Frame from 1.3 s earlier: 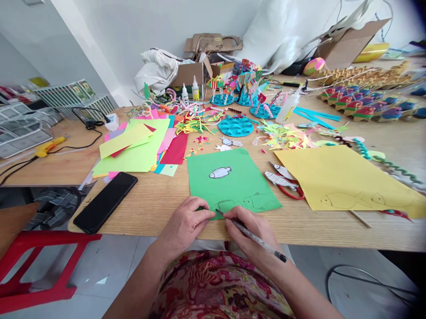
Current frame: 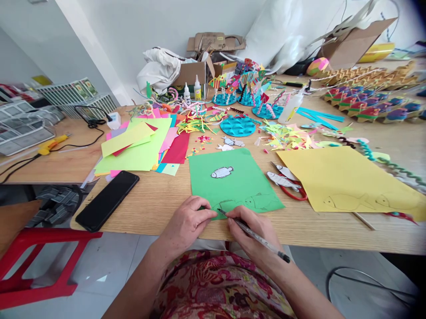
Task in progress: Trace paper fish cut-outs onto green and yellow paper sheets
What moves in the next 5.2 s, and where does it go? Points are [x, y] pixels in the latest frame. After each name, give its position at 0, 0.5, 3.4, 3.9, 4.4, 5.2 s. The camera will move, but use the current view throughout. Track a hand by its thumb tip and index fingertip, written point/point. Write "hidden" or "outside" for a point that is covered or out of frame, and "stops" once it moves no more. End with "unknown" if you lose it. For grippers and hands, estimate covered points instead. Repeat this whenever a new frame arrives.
small white fish cut-out: [239, 144] [239, 144] [239, 144] [240, 142] [250, 114] [204, 205]
left hand: [210, 216]/[219, 216] [210, 216]/[219, 216] [232, 143]/[239, 143] [247, 143]/[246, 140] [242, 122]/[251, 118] [202, 203]/[208, 202]

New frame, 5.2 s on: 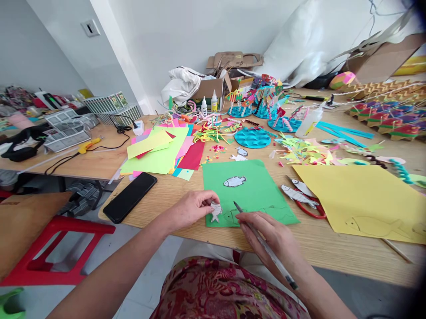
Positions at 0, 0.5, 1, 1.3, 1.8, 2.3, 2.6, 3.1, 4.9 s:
pen: [263, 243] [248, 230] [245, 230] [244, 231] [245, 231] [297, 250] [284, 265] [282, 271] [300, 275]
left hand: [214, 209]/[219, 208] [210, 210]/[217, 207] [211, 211]/[218, 206] [211, 211]/[218, 207] [210, 213]/[219, 218] [207, 215]/[219, 219] stops
right hand: [247, 222]/[236, 220] [236, 214]/[226, 212] [233, 217]/[225, 214] [234, 218]/[225, 214] [234, 217]/[225, 214] [265, 221]/[255, 217] [262, 239]/[251, 234] [260, 247]/[250, 243] [276, 250]/[264, 244]

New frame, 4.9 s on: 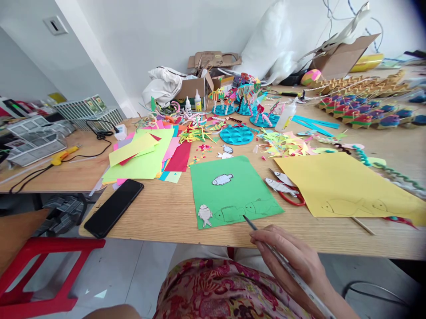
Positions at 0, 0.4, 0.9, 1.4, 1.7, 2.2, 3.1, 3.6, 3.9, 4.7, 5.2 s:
pen: [285, 264] [285, 262] [282, 260] [284, 259] [282, 258] [278, 254] [290, 254] [284, 223] stops
small white fish cut-out: [205, 214] [205, 214] [205, 214] [205, 214] [206, 216] [204, 217] [202, 180] [229, 148] [230, 149] [229, 148] hidden
white fish cut-out with bold black outline: [222, 180] [222, 180] [222, 180] [222, 180] [222, 180] [222, 180] [222, 180] [222, 180] [222, 180] [225, 179] [228, 158]
right hand: [263, 243]/[251, 238] [264, 240]/[252, 236] [260, 240]/[250, 236] [259, 236]/[248, 233] [258, 235]/[247, 232] [258, 234]/[246, 232] [268, 233]/[256, 230] [274, 218]/[262, 214] unknown

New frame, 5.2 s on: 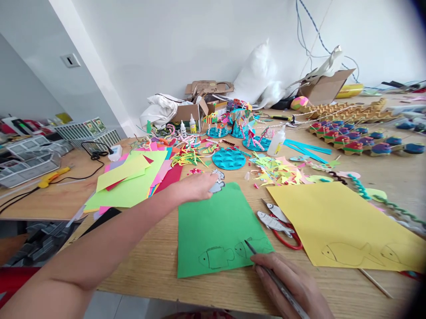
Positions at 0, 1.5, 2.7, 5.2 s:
pen: [275, 279] [277, 288] outside hidden
green paper sheet: [219, 228] [216, 240] [317, 225] [345, 226]
white fish cut-out with bold black outline: [217, 187] [215, 179] stops
left hand: [209, 194]/[214, 186] [195, 194]/[195, 194] [259, 179]/[258, 176] [126, 181]/[125, 178]
right hand: [262, 270]/[252, 266] [253, 263]/[245, 254] [399, 251]/[410, 237] unknown

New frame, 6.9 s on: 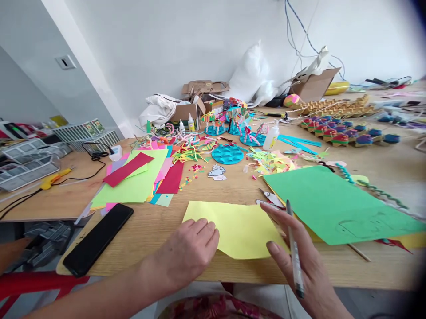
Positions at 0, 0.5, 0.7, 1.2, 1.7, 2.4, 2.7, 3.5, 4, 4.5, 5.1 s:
pen: [294, 248] [279, 253] [277, 262] [297, 257] [298, 240] [272, 225] [269, 219] [253, 238] stops
white fish cut-out with bold black outline: [216, 172] [216, 172] [216, 172] [216, 172] [216, 172] [216, 172] [216, 172] [216, 172] [220, 170] [217, 190] [210, 230]
small pale yellow paper sheet: [233, 229] [230, 235] [224, 240] [230, 226] [226, 233] [224, 224] [223, 219] stops
left hand: [210, 240]/[215, 238] [209, 255]/[216, 250] [202, 261]/[212, 257] [197, 230]/[193, 241] [210, 212]/[201, 218] [207, 218]/[212, 207] [216, 252]/[224, 226] [211, 177]/[217, 171] [215, 172]/[219, 168] [212, 193]/[223, 187] [200, 228]/[214, 222]
right hand: [265, 239]/[266, 210] [265, 243]/[258, 235] [259, 249]/[251, 243] [266, 248]/[263, 233] [268, 223]/[269, 221] [264, 222]/[258, 214] [262, 216]/[257, 207] [248, 230]/[238, 229] [247, 232]/[236, 228] [247, 229]/[237, 227] [241, 231]/[233, 225]

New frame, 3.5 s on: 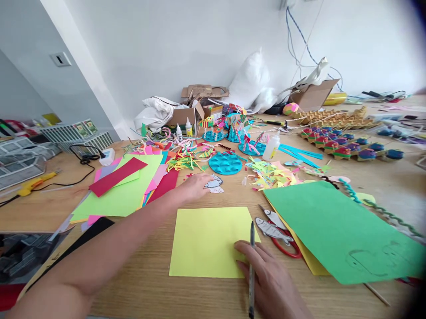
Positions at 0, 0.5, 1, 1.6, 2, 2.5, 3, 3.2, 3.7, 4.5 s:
pen: [252, 268] [252, 266] [252, 268] [252, 265] [225, 259] [213, 263] [214, 262] [203, 271] [204, 265] [208, 273]
white fish cut-out with bold black outline: [214, 183] [217, 181] [214, 205] [202, 257] [200, 251] [198, 248] [198, 255] [192, 257] [187, 260] [182, 266]
left hand: [207, 190]/[214, 182] [212, 184]/[216, 178] [207, 209]/[220, 203] [192, 252]/[209, 245] [167, 260]/[179, 252] [177, 277]/[185, 250] [186, 284]/[191, 248] [185, 283]/[192, 249] [178, 277]/[189, 246] [176, 274]/[187, 254]
right hand: [247, 257]/[235, 254] [245, 259]/[233, 252] [245, 256]/[234, 253] [238, 257]/[229, 250] [218, 260]/[210, 251] [209, 259]/[201, 251] [209, 264]/[199, 251] [200, 270]/[189, 255] [195, 271]/[187, 252] [198, 272]/[188, 257]

